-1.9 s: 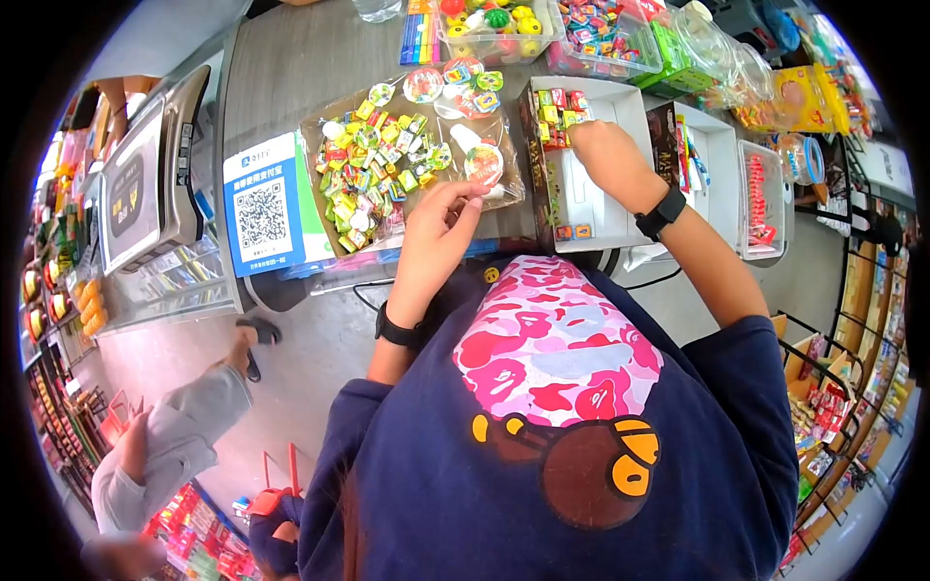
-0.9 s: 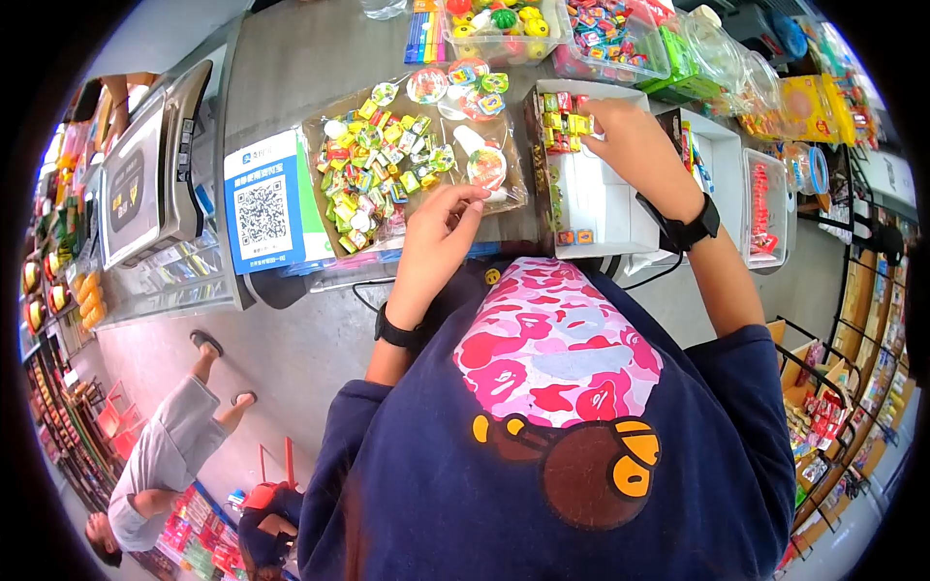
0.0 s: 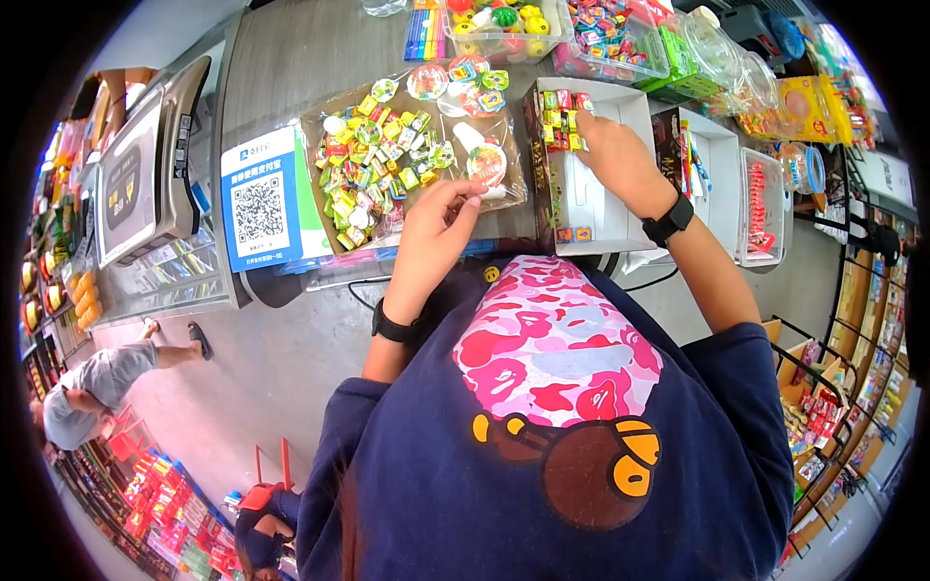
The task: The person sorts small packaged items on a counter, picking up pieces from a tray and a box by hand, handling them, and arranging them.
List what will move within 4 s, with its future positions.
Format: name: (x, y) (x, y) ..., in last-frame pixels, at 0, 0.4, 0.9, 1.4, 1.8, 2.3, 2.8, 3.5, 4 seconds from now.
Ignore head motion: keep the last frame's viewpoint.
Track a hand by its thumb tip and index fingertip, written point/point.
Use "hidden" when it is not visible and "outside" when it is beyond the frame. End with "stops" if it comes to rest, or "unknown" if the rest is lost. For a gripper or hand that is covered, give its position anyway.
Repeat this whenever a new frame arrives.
left hand: (474, 198)/(479, 187) (472, 197)/(478, 188) (473, 198)/(478, 187) (474, 198)/(477, 187) (473, 198)/(478, 189) (473, 198)/(476, 187) (473, 198)/(477, 187) (464, 197)/(470, 185) (413, 191)/(401, 165)
right hand: (587, 142)/(586, 122) (575, 144)/(580, 114) (571, 143)/(563, 113) (596, 144)/(594, 121) (585, 152)/(586, 130) (584, 147)/(586, 123) (580, 150)/(576, 127) (578, 148)/(571, 125) (580, 156)/(583, 136)

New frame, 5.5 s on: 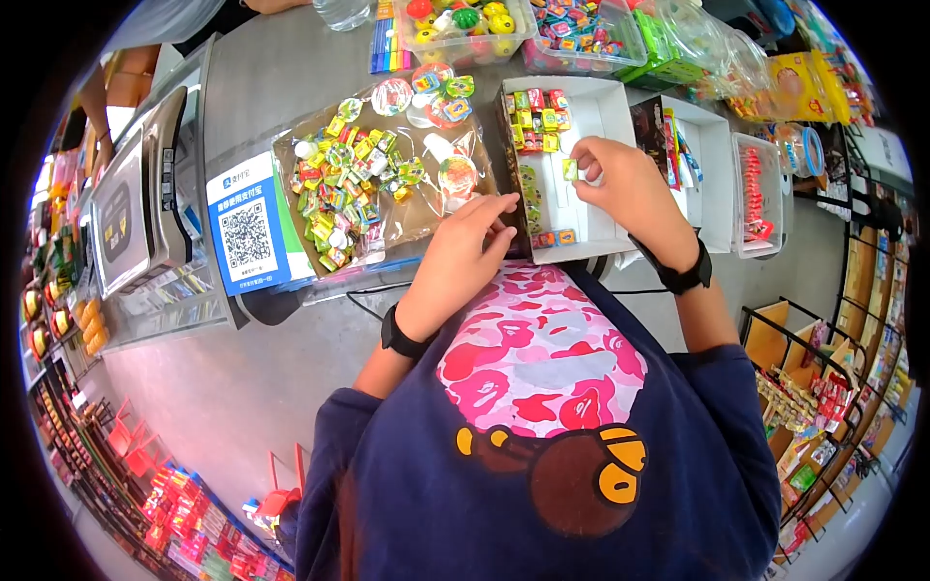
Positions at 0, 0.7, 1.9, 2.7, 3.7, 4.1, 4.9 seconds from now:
yellow-green wrapped candy cube: (571, 168) (542, 101) (532, 102) (552, 119) stops
left hand: (510, 228)/(514, 189) (513, 237)/(518, 196) (504, 229)/(512, 193) (371, 193)/(348, 167) (361, 194)/(354, 189) (363, 189)/(356, 187) (489, 178)/(498, 153)
right hand: (581, 185)/(582, 157) (543, 108)/(538, 89) (528, 99)/(532, 94) (542, 172)/(538, 157) (535, 187)/(531, 172) (539, 187)/(535, 172) (524, 176)/(526, 151)

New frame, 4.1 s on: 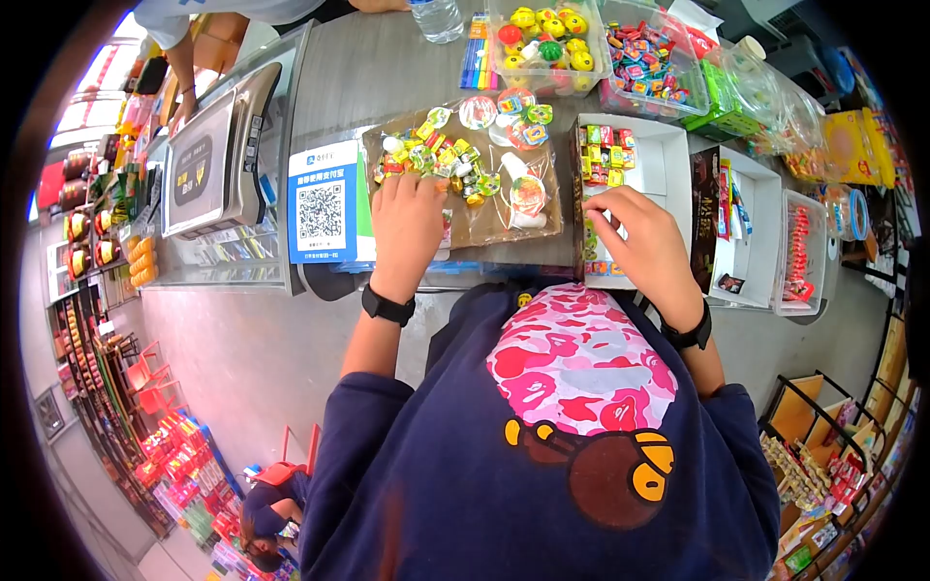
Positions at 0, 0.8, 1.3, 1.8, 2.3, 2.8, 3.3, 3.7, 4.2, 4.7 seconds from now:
orange wrapped candy cube: hidden (578, 184) (567, 205) (571, 219) (576, 226) (647, 167) (633, 184) stops
left hand: (440, 191)/(433, 188) (553, 199)/(564, 178) (557, 204)/(573, 186) (561, 214)/(571, 185) (566, 217)/(579, 194) (550, 214)/(560, 195) unknown
right hand: (596, 215)/(595, 201) (584, 201)/(588, 180) (577, 228)/(573, 203) (579, 237)/(582, 216) (580, 241)/(586, 220) (643, 175)/(643, 155) (635, 189)/(638, 166) (631, 194)/(639, 178) stops

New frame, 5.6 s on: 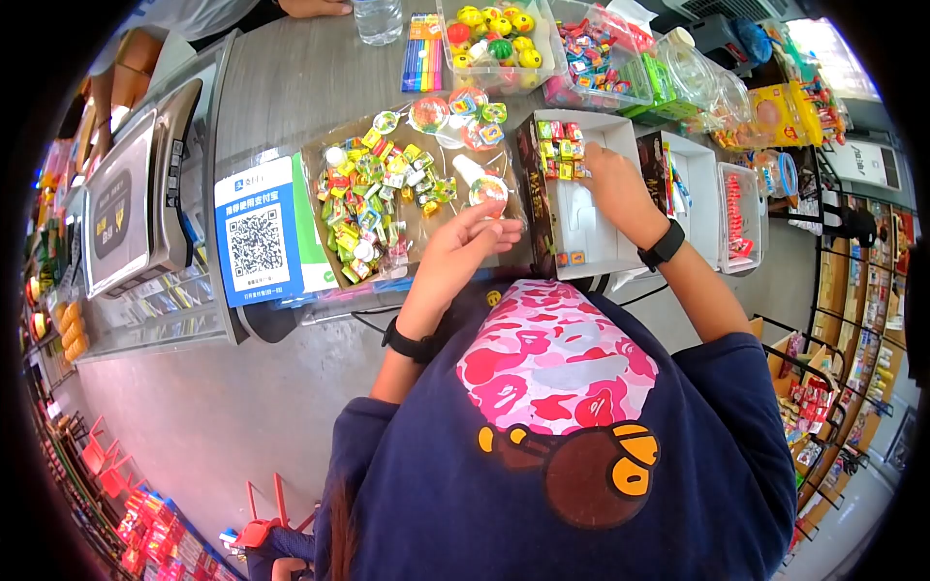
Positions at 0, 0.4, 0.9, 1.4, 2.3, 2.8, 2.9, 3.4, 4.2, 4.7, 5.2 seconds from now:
orange wrapped candy cube: (581, 170) (581, 168) (566, 169) (565, 169) (559, 170) (566, 170) (566, 169) (561, 171) (566, 168) stops
right hand: (582, 173)/(591, 157) (584, 174)/(594, 161) (569, 179)/(576, 159) (568, 178)/(572, 161) (570, 178)/(561, 158) (579, 174)/(570, 159) (580, 174)/(571, 161) (577, 169)/(565, 165) (571, 172)/(583, 161) (586, 160)/(599, 147) (570, 194)/(562, 168)

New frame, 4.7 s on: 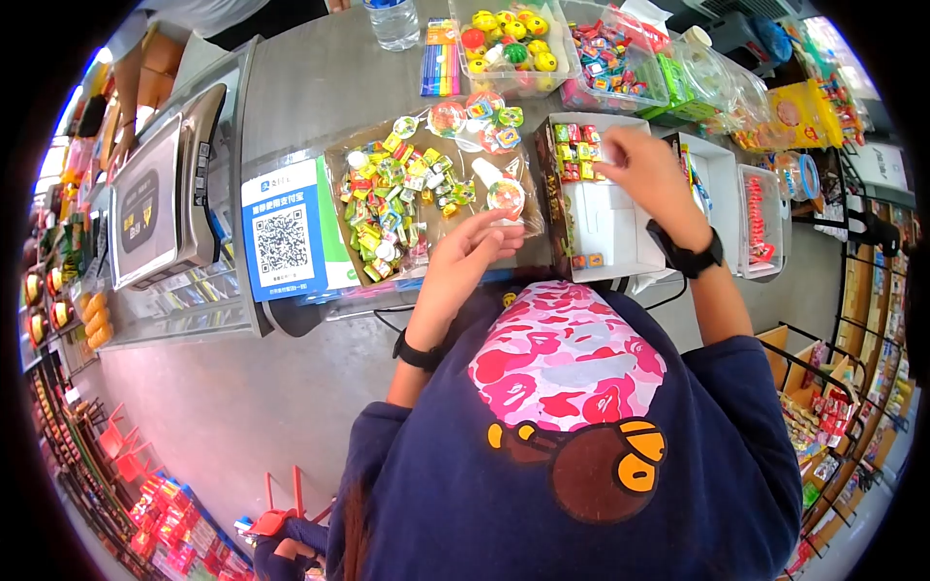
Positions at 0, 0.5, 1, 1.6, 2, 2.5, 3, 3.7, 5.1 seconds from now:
green and yellow wrapped candy cube: hidden hidden hidden hidden (392, 244) (460, 247) (542, 253) (570, 210) (592, 139)
left hand: (500, 228)/(510, 207) (465, 250)/(472, 230) (416, 241)/(387, 210) (421, 233)/(401, 229) (402, 226)/(390, 222) (514, 225)/(530, 225) (524, 231)/(548, 231) (563, 213)/(574, 225) unknown
right hand: (601, 162)/(614, 149) (587, 197)/(580, 171) (580, 199)/(574, 175) (578, 202)/(573, 183) (575, 204)/(570, 179) (538, 256)/(528, 208) (543, 271)/(527, 216) (580, 229)/(580, 202) (593, 145)/(592, 126)

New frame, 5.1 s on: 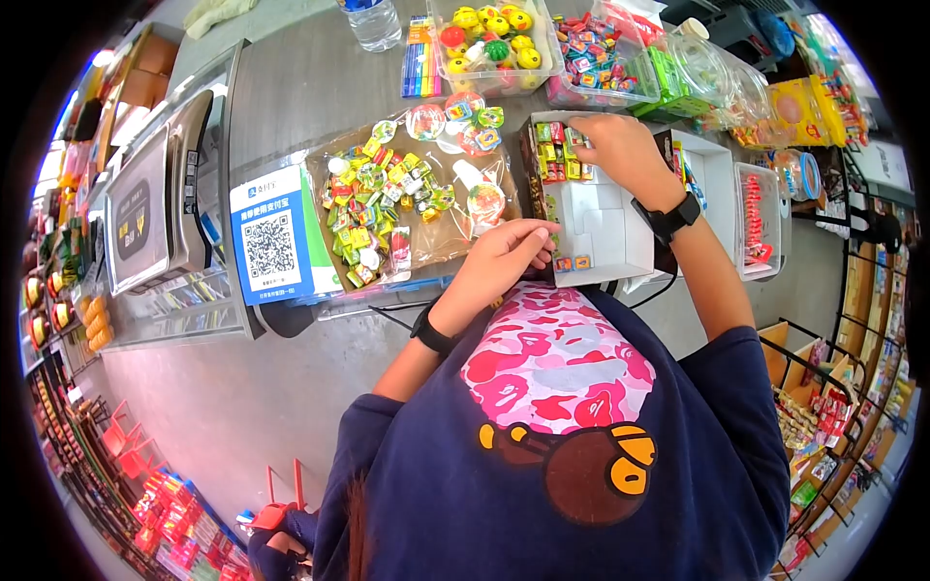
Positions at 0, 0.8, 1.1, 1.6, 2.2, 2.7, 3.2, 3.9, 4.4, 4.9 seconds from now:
right hand: (578, 144)/(577, 124) (586, 170)/(584, 145) (580, 168)/(575, 142) (578, 161)/(573, 136) (581, 160)/(578, 142) (582, 166)/(580, 149) (578, 160)/(575, 140) (579, 162)/(574, 140) (580, 165)/(586, 156) (575, 162)/(569, 143)

